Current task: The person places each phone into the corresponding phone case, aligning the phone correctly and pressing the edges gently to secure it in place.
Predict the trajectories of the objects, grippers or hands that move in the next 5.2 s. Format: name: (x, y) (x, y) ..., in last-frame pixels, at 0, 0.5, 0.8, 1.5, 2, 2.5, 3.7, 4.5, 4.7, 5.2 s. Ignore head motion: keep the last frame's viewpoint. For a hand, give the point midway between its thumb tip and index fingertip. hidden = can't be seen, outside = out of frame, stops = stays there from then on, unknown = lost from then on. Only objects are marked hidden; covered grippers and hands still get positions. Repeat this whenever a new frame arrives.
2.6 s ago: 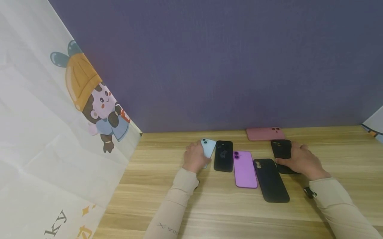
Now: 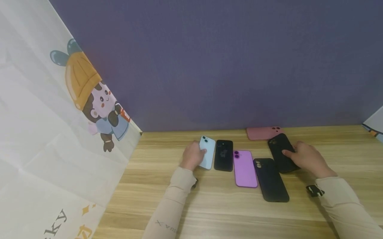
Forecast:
light blue phone: (206, 153) (206, 153) (206, 153) (206, 152) (207, 150) (209, 148) (214, 148) (219, 149) (220, 149) (225, 150)
black phone case: (284, 153) (283, 152) (284, 152) (284, 150) (283, 149) (282, 148) (278, 145) (274, 143) (273, 143) (270, 143)
left hand: (205, 149) (205, 149) (205, 148) (205, 147) (205, 146) (206, 145) (210, 145) (215, 146) (216, 146) (221, 147)
right hand: (292, 155) (291, 149) (292, 148) (292, 147) (291, 146) (292, 144) (291, 142) (286, 142) (286, 142) (283, 144)

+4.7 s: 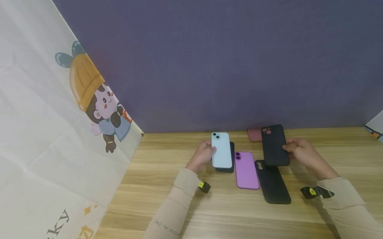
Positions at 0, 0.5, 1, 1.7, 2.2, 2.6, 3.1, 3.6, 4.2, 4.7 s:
light blue phone: (221, 150) (226, 151) (231, 148) (234, 138) (235, 135) (237, 131) (239, 132) (239, 134) (237, 145) (235, 151)
black phone case: (275, 145) (271, 145) (267, 142) (262, 130) (261, 128) (259, 122) (259, 125) (257, 128) (257, 142) (256, 150)
left hand: (217, 147) (222, 149) (227, 147) (230, 137) (232, 135) (233, 130) (235, 131) (235, 133) (234, 144) (233, 149)
right hand: (287, 144) (284, 145) (279, 142) (273, 130) (271, 127) (270, 122) (269, 124) (266, 127) (267, 143) (266, 151)

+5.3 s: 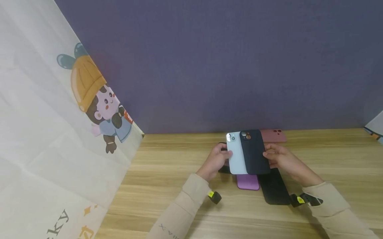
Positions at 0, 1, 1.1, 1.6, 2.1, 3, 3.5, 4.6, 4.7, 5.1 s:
black phone case: (254, 152) (253, 158) (253, 158) (253, 157) (251, 158) (251, 159) (250, 159) (250, 159) stops
left hand: (234, 151) (236, 156) (237, 156) (238, 156) (239, 157) stops
right hand: (265, 154) (264, 161) (264, 161) (263, 161) (262, 161) (262, 162) (261, 162) stops

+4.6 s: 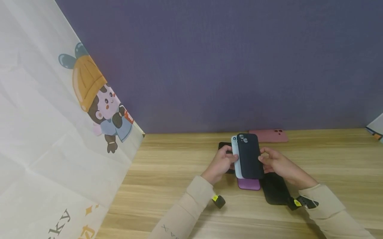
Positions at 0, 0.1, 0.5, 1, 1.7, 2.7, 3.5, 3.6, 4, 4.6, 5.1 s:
left hand: (240, 155) (240, 155) (240, 156) (241, 157) (241, 156) (240, 156) (241, 156) (241, 156) (242, 153) (244, 149) (249, 152)

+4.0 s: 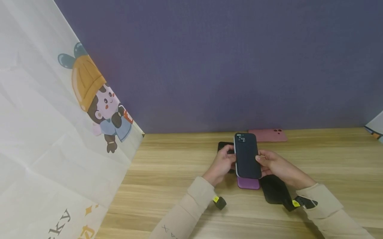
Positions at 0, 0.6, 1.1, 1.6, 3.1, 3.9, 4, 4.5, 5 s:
left hand: (242, 153) (243, 149) (248, 152) (248, 154) (251, 165) (251, 165) stops

